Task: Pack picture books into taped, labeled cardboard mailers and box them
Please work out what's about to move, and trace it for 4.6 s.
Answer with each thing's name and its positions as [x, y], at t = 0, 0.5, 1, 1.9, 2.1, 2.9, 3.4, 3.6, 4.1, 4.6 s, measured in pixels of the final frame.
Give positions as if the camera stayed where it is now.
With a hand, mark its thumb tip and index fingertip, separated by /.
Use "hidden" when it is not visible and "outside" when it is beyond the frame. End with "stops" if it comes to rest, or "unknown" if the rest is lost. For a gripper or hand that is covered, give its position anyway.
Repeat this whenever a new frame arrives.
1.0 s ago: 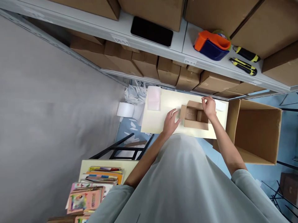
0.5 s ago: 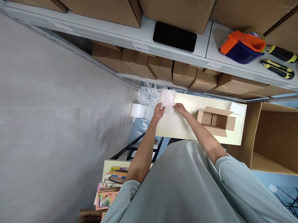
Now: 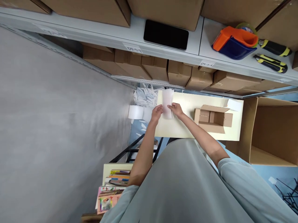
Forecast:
small cardboard mailer box: [213, 118] [213, 118] [213, 118] [213, 118] [213, 118] [205, 119] [206, 115] [206, 115] [209, 116] [209, 116]
pale pink foam wrap packet: [167, 103] [198, 120] [233, 128] [227, 125] [226, 120] [217, 114] [206, 116] [206, 117] [213, 117] [213, 117]
left hand: [164, 106]/[163, 106] [188, 121]/[186, 117] [223, 130]/[216, 121] [225, 127]/[216, 125] [226, 126]/[216, 124] [207, 123]/[204, 119] [204, 129]/[204, 123] [204, 129]/[204, 123] [203, 123]/[195, 113] [204, 128]/[205, 117]

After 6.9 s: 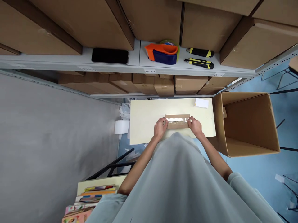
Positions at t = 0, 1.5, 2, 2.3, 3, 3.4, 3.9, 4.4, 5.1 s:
orange and blue tape dispenser: [162, 53] [161, 52] [176, 113] [180, 125] [178, 130] [177, 132] [178, 124] [176, 121] [176, 120]
left hand: [166, 122]/[168, 122] [154, 70]/[157, 68] [161, 119]/[161, 114] [168, 125]/[170, 121] [168, 127]/[169, 127] [165, 129]/[165, 130] [161, 124]/[161, 125] stops
right hand: [189, 121]/[188, 120] [159, 61]/[164, 53] [176, 119]/[179, 111] [180, 132]/[182, 124] [179, 137]/[181, 130] [178, 138]/[182, 133] [175, 130]/[183, 128] [172, 128]/[182, 124] [172, 126]/[181, 123]

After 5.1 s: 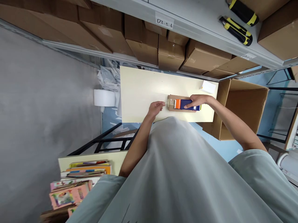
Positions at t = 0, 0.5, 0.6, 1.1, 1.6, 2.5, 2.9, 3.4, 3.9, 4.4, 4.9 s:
small cardboard mailer box: [181, 103] [181, 103] [181, 103] [184, 104] [184, 105] [184, 103] [185, 104] stops
orange and blue tape dispenser: [187, 105] [186, 106] [186, 106] [187, 105] [194, 108] [217, 107] [207, 106] [207, 107] [210, 95] outside outside
left hand: [165, 104]/[165, 104] [168, 105]/[166, 103] [167, 105]/[164, 102] [179, 112]/[175, 93] [177, 109]/[173, 94] [179, 107]/[172, 94] [182, 105]/[172, 95] [184, 110]/[174, 96] [199, 97]/[204, 95] [211, 18]/[214, 4] [197, 28]/[200, 8]
right hand: [182, 111]/[191, 108] [181, 111]/[185, 108] [181, 111]/[186, 108] [181, 112]/[187, 108] [187, 113]/[193, 112] [214, 111]/[217, 111] [206, 110]/[207, 108] [204, 110]/[205, 109] [209, 101]/[212, 96] [204, 21]/[204, 8] [194, 12]/outside

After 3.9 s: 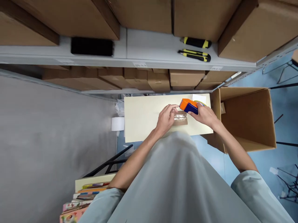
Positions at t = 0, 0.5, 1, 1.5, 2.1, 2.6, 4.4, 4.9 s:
small cardboard mailer box: [179, 118] [179, 118] [179, 118] [176, 118] [173, 118] [174, 118] stops
orange and blue tape dispenser: [191, 107] [151, 49] stops
left hand: [173, 110]/[179, 108] [149, 58]/[152, 49] [156, 62]/[156, 50] [171, 117]/[169, 108] [181, 128]/[181, 119] [172, 119]/[160, 112] unknown
right hand: [189, 112]/[194, 107] [155, 58]/[157, 50] [154, 53]/[154, 46] [180, 107]/[180, 98] [185, 115]/[186, 112] [181, 117]/[187, 109] [186, 115]/[185, 114] [188, 121]/[189, 120]

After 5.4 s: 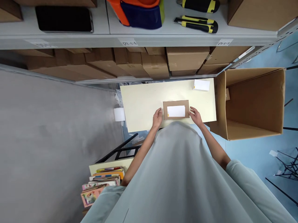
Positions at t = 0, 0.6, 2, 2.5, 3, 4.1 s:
white shipping label: [202, 85] [202, 85] [202, 84] [216, 84] [213, 86] [176, 106]
left hand: [163, 109]/[164, 108] [164, 102]/[163, 104] [192, 91]/[193, 85] [202, 93]/[206, 85] [201, 94]/[205, 86] [171, 102]/[168, 105]
right hand: [188, 112]/[189, 108] [189, 107]/[188, 103] [198, 86]/[195, 85] [221, 81]/[218, 84] [218, 86]/[215, 89] [187, 109]/[183, 110]

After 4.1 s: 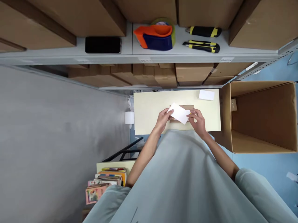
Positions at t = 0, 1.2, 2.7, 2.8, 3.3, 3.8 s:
white shipping label: [179, 113] [170, 126] [174, 120] [174, 121] [171, 117] [171, 119]
left hand: [175, 110]/[173, 113] [171, 118]/[170, 118] [165, 117]/[165, 118] [165, 118]/[164, 119] [172, 120]/[170, 120] [170, 118]/[168, 119]
right hand: [190, 117]/[186, 118] [177, 116]/[181, 109] [178, 114]/[182, 118] [178, 114]/[182, 118] [173, 115]/[176, 116] [175, 117]/[178, 119]

